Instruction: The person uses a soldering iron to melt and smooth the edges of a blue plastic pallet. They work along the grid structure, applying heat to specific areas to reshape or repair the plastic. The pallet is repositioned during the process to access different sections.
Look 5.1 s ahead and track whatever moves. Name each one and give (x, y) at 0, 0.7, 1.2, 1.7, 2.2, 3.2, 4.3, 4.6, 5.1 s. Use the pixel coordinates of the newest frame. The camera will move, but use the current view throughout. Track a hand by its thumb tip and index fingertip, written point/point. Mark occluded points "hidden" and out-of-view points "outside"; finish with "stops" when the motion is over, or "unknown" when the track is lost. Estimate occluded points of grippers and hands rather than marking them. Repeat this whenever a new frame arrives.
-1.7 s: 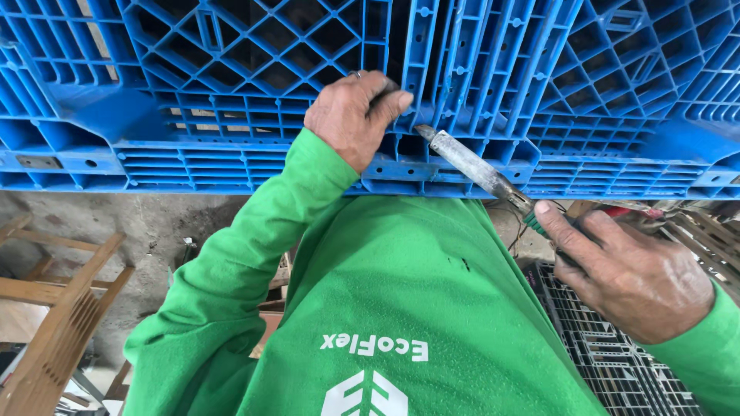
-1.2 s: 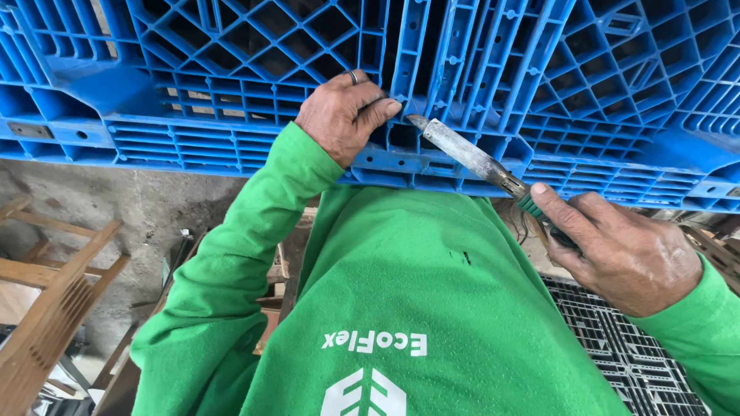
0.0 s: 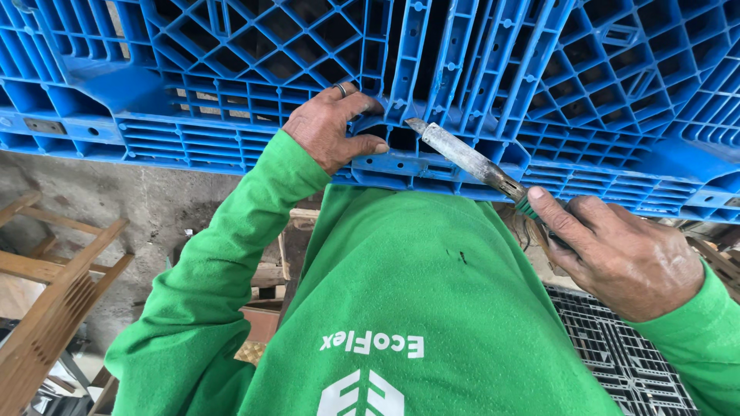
soldering iron with green and black handle: (515, 192) (512, 198) (507, 190) (503, 229) (474, 228) (461, 213) (440, 227) (461, 211) (462, 219)
left hand: (387, 151)/(376, 110) (392, 145)/(374, 102) (391, 145)/(376, 106) (360, 94)/(368, 87) (356, 92)/(368, 86) (394, 92)/(379, 95) (420, 78)/(416, 51) (433, 73)/(431, 59) (436, 80)/(430, 72)
right hand: (551, 246)/(534, 193) (583, 245)/(526, 206) (569, 249)/(525, 201) (528, 285)/(522, 232) (492, 277)/(483, 232) (450, 280)/(476, 233) (425, 284)/(460, 248) (448, 273)/(481, 237) (449, 275)/(482, 239)

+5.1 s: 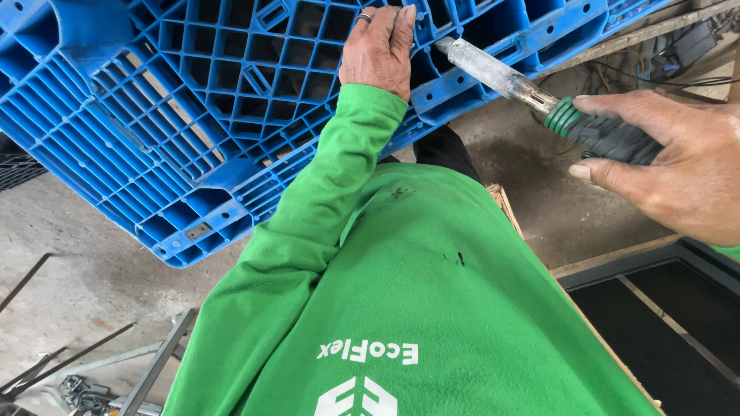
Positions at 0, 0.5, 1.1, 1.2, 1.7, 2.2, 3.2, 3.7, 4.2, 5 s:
soldering iron with green and black handle: (543, 104) (535, 100) (549, 101) (550, 101) (530, 92) (533, 101) hidden hidden hidden (433, 225)
left hand: (412, 12)/(402, 13) (415, 11)/(406, 1) (415, 13)/(409, 7) (415, 13)/(410, 7) (417, 11)/(409, 12) (406, 16)/(398, 20) (378, 175)/(376, 179) (356, 199)/(363, 207) (353, 199)/(362, 207) (308, 167)/(309, 166)
right hand: (577, 167)/(583, 105) (567, 162)/(571, 104) (581, 166)/(584, 101) (585, 166)/(592, 100) (562, 150)/(559, 91) (566, 157)/(569, 93) (315, 241)/(313, 183) unknown

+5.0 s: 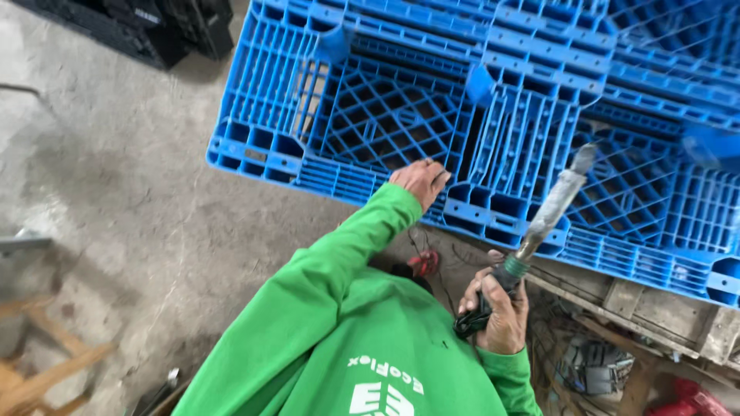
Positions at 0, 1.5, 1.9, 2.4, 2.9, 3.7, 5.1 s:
soldering iron with green and black handle: (527, 248) (345, 162) (351, 162) (358, 168) (353, 169) (349, 168) (361, 173)
left hand: (451, 176)/(443, 176) (282, 204)/(284, 188) (276, 201)/(279, 185) (286, 208)/(289, 189) (295, 215)/(295, 184) (303, 232)/(305, 183) (260, 165)/(267, 187)
right hand: (487, 282)/(492, 255) (327, 196)/(338, 179) (333, 192)/(346, 174) (328, 193)/(341, 175) (332, 197)/(344, 182) (329, 200)/(341, 184) (326, 183)/(337, 168)

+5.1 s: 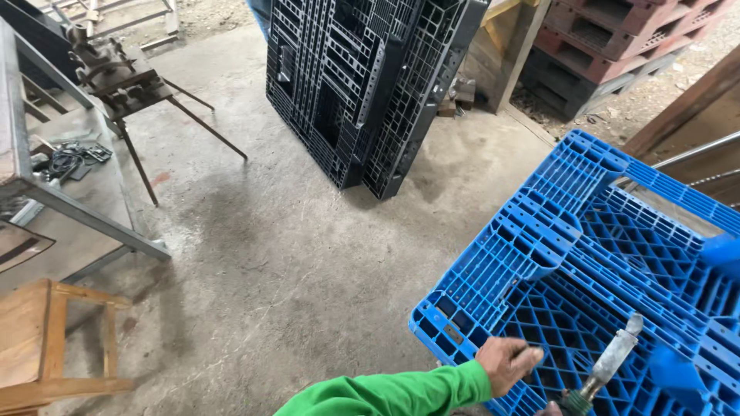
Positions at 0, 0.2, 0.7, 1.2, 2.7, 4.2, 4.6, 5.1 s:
left hand: (539, 351)/(523, 368) (538, 381)/(520, 378) (549, 390)/(535, 386) outside/(516, 397) outside/(513, 404) outside/(546, 414) outside/(547, 415) outside/(548, 415)
right hand: (544, 376)/(554, 364) (549, 384)/(560, 372) (565, 408)/(570, 397) (563, 395)/(580, 387) (554, 400)/(572, 390) (557, 412)/(564, 403) stops

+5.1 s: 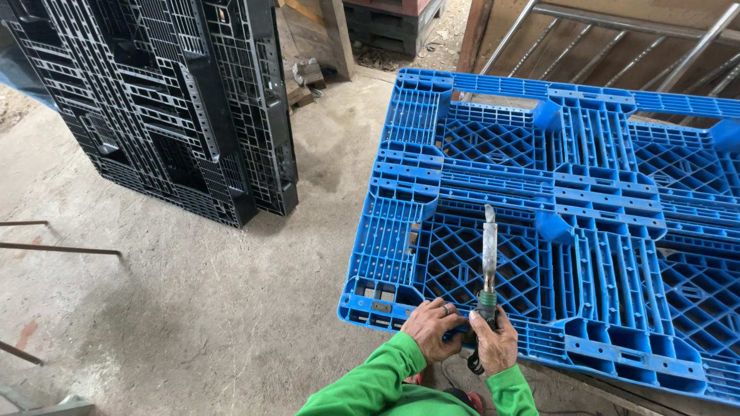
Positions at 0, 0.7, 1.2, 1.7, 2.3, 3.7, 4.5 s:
soldering iron with green and black handle: (489, 284) (488, 286) (489, 286) (489, 287) (486, 283) outside outside
left hand: (457, 341)/(463, 324) (456, 337)/(465, 322) (456, 332)/(462, 322) (455, 326)/(458, 317) (453, 328)/(445, 324) (600, 400)/(608, 390) outside/(670, 414)
right hand: (474, 315)/(476, 308) (474, 316)/(477, 308) (474, 316)/(477, 308) (474, 319)/(477, 310) (470, 311)/(476, 295) outside outside

